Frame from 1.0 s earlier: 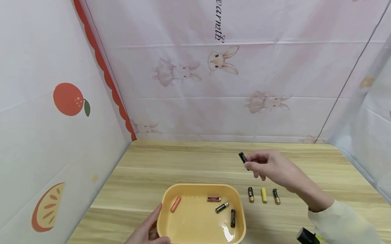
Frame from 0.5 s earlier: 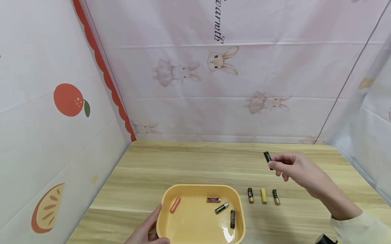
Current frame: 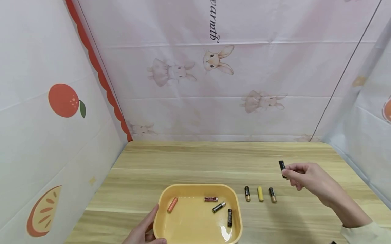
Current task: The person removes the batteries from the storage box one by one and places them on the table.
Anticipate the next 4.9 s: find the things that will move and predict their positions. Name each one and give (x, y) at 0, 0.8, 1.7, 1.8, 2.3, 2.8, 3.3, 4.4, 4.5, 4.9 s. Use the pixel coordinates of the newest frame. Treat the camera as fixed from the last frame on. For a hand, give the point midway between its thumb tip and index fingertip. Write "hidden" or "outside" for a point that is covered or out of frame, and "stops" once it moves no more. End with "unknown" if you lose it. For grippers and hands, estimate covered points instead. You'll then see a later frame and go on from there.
black battery with green markings: (283, 169) (287, 185) (282, 195) stops
right hand: (279, 174) (283, 188) (279, 198) (279, 198) (280, 197) (281, 196) (282, 195) (180, 198) (177, 201) (167, 206)

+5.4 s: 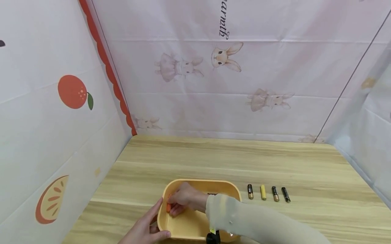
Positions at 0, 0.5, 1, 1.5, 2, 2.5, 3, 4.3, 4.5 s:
orange battery: (169, 205) (176, 188) (199, 177) (230, 168) (275, 160) (298, 161) (302, 176) (294, 194) (294, 194)
right hand: (164, 204) (173, 186) (194, 176) (225, 167) (268, 158) (291, 161) (294, 175) (288, 194) (289, 194)

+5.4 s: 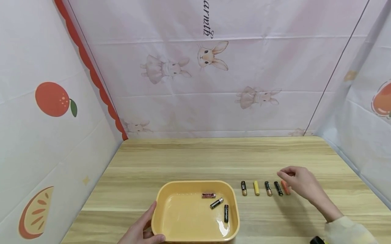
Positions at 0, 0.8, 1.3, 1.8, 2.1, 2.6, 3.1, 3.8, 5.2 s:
black and silver battery: (216, 203) (216, 203) (216, 203) (212, 202) (207, 196) (210, 182) (235, 164) (284, 158) (298, 183)
right hand: (274, 172) (219, 189) (220, 202) (213, 200) (206, 201) (207, 187) (230, 167) (277, 159) (293, 184)

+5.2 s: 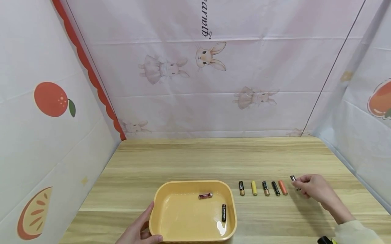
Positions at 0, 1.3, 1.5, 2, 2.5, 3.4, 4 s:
right hand: (290, 184) (291, 187) (291, 187) (291, 184) (269, 167) (209, 182) (205, 197)

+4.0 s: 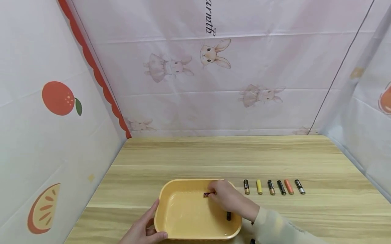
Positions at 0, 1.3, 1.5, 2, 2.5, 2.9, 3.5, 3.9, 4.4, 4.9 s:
dark red battery: (208, 195) (206, 192) (211, 183) (239, 165) (268, 157) (288, 156) (306, 158) (311, 166) (311, 179) (308, 185)
right hand: (209, 195) (204, 196) (209, 188) (234, 167) (262, 157) (282, 157) (301, 160) (305, 166) (305, 180) (305, 187)

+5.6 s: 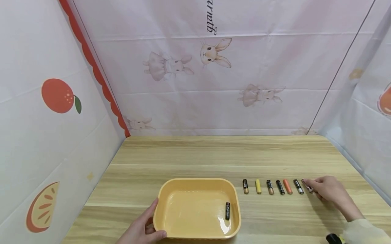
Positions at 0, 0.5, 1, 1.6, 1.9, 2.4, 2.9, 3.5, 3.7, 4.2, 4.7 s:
black battery with white lettering: (227, 211) (227, 211) (227, 211) (227, 211) (229, 216) (221, 206) (214, 197) (206, 190) (210, 186) (232, 174) (268, 166)
right hand: (306, 184) (286, 172) (246, 180) (225, 200) (223, 207) (221, 203) (217, 197) (203, 190) (206, 185) (228, 173) (264, 164)

